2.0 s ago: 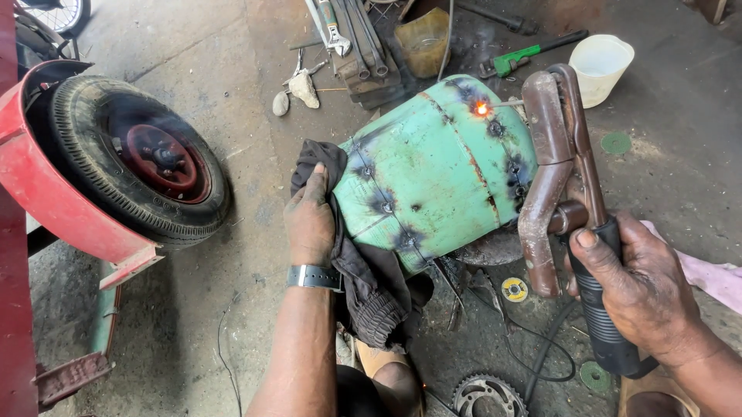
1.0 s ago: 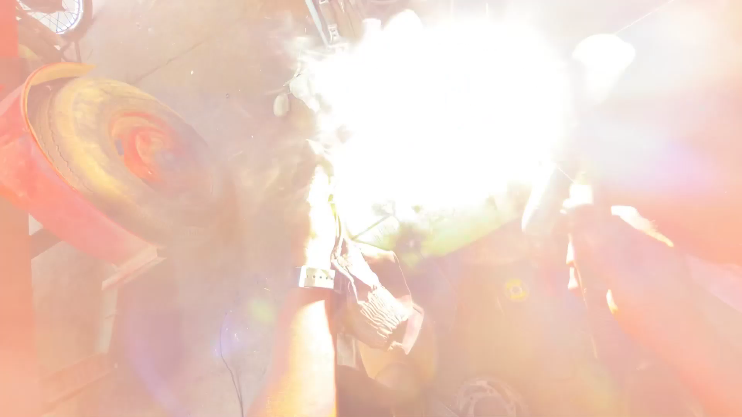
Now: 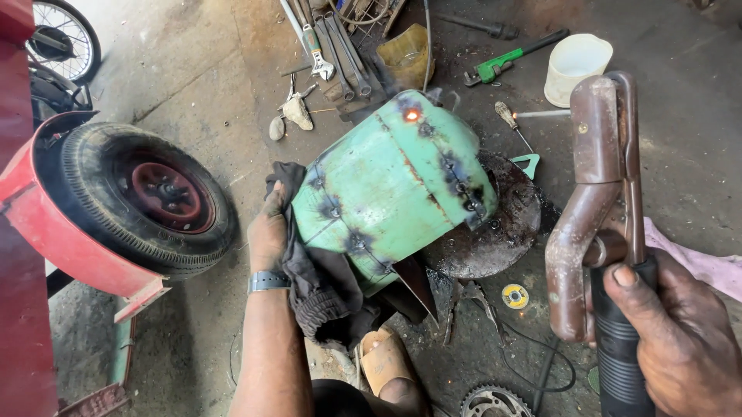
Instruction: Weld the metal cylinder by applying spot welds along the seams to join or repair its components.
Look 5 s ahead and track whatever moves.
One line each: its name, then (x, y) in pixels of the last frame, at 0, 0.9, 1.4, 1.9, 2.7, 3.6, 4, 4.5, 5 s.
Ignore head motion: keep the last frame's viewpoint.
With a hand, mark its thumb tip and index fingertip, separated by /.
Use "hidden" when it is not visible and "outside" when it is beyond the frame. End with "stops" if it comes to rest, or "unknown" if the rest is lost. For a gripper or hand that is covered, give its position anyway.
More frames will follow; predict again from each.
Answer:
green metal cylinder: (392, 189) (404, 189) stops
brown welding electrode holder: (607, 246) (573, 266) (567, 276) (561, 274) (556, 272) (568, 275) (566, 276) (560, 273) (592, 264)
dark gray cloth: (315, 276) (325, 281) (326, 282) (330, 284) stops
left hand: (282, 192)/(281, 183) (287, 181)/(289, 184) (285, 179)/(288, 181) (287, 181)/(287, 178) (288, 182)/(305, 197) (292, 188)/(291, 179) stops
right hand: (619, 272)/(592, 248) (587, 289)/(566, 282) (584, 297)/(563, 295) (578, 294)/(561, 298) (572, 289)/(552, 283) (584, 296)/(557, 290) (582, 297)/(556, 292) (577, 291)/(553, 289) (603, 292)/(583, 281)

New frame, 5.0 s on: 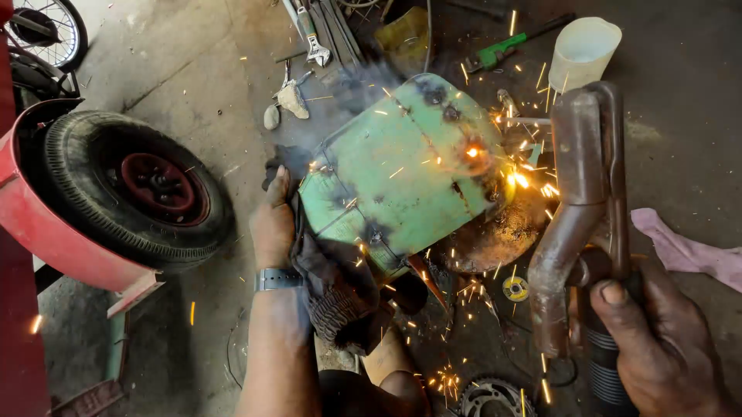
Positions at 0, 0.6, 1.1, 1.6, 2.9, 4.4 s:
green metal cylinder: (402, 177) (402, 177) (402, 178) (401, 179) (400, 178) (403, 147)
brown welding electrode holder: (591, 257) (563, 266) (556, 269) hidden (551, 272) outside
dark gray cloth: (330, 278) (329, 277) (329, 278) (328, 284) (328, 280) (342, 243)
left hand: (282, 192)/(284, 169) (285, 188)/(280, 169) (283, 176)/(283, 170) (285, 192)/(281, 173) (281, 173)/(285, 176) (301, 159)/(299, 171)
right hand: (603, 286)/(582, 275) (578, 285)/(556, 278) (573, 284)/(556, 286) (568, 283)/(550, 269) (568, 287)/(553, 283) (720, 298)/(689, 302)

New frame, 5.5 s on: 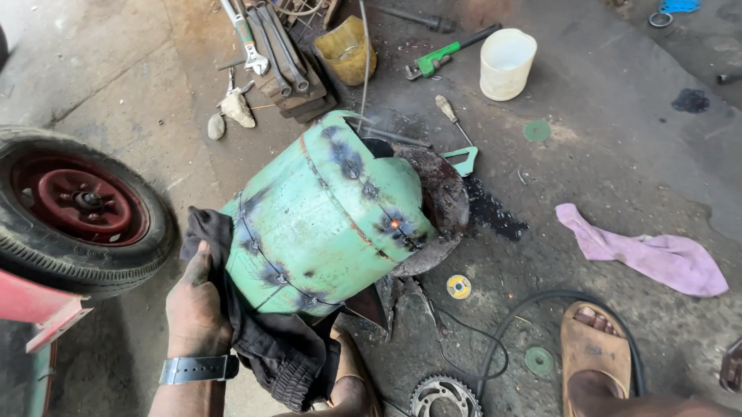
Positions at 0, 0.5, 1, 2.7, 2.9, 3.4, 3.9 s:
green metal cylinder: (325, 218) (333, 206) (369, 166) (369, 181) (369, 183) (396, 158) (367, 150)
dark gray cloth: (269, 338) (281, 315) (323, 261) (317, 280) (323, 282) (355, 255) (353, 255)
black sunglasses: hidden hidden hidden hidden (555, 374) (531, 325) (529, 325)
left hand: (207, 243)/(211, 241) (223, 212)/(242, 225) (264, 204)/(263, 171) (272, 198)/(280, 192) (285, 199)/(296, 193) (319, 183)/(325, 178) (292, 170)/(291, 190)

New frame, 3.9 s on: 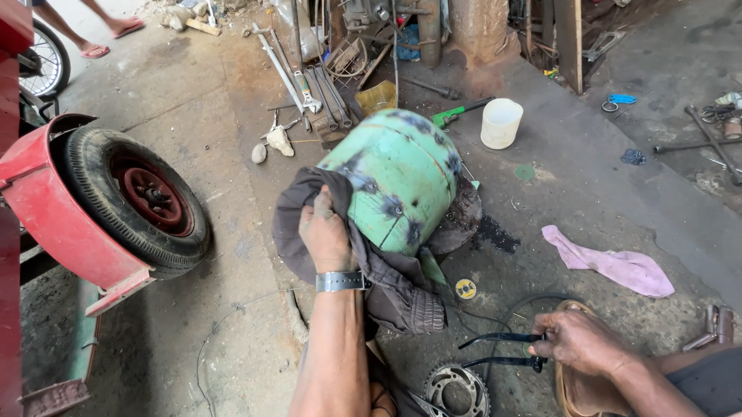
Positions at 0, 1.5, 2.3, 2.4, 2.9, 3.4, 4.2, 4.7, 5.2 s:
green metal cylinder: (390, 180) (397, 166) (417, 149) (415, 151) (408, 167) (424, 195) (423, 196) (399, 222) (403, 214)
dark gray cloth: (371, 269) (383, 279) (403, 259) (402, 260) (398, 273) (406, 302) (419, 302) (411, 326) (410, 319)
black sunglasses: (524, 350) (409, 369) (412, 342) (415, 340) (406, 344) (410, 376) (445, 385) (439, 399) (446, 410)
left hand: (325, 192)/(323, 208) (319, 215)/(324, 201) (349, 197)/(354, 190) (355, 196)/(360, 191) (378, 208)/(382, 208) (359, 267)/(359, 269) (383, 267)/(373, 273) (357, 282)/(363, 282) (359, 280)/(364, 272)
right hand: (529, 350)/(537, 341) (435, 342)/(433, 313) (452, 334)/(416, 319) (455, 328)/(416, 318) (454, 303)/(419, 314) (446, 320)/(422, 322) (434, 369)/(439, 359) (449, 400)/(447, 382) outside/(461, 408)

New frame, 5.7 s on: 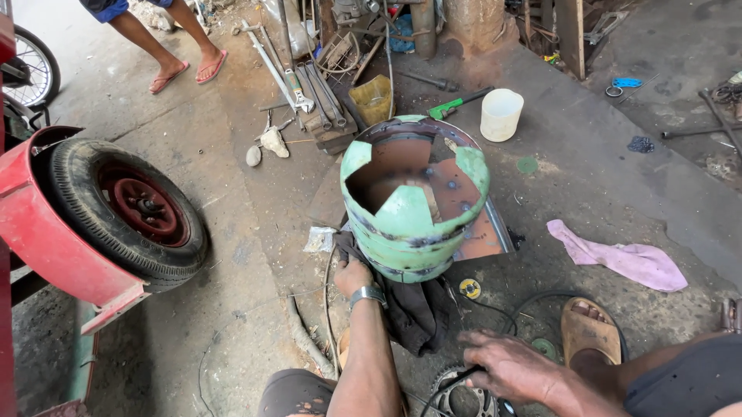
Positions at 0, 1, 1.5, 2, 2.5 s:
green metal cylinder: (414, 199) (395, 210) (392, 210) (404, 212) (407, 219)
dark gray cloth: (400, 301) (334, 265) (330, 262) (346, 274) (349, 279)
black sunglasses: (470, 388) (447, 381) (454, 383) (455, 384) (448, 389)
left hand: (350, 255)/(346, 259) (307, 209)/(300, 225) (316, 227)/(310, 239) (330, 238)/(315, 241) (359, 244)/(331, 246)
right hand: (468, 382)/(474, 371) (453, 377)/(459, 365) (455, 377)/(464, 366) (453, 379)/(456, 365) (447, 387)/(453, 373)

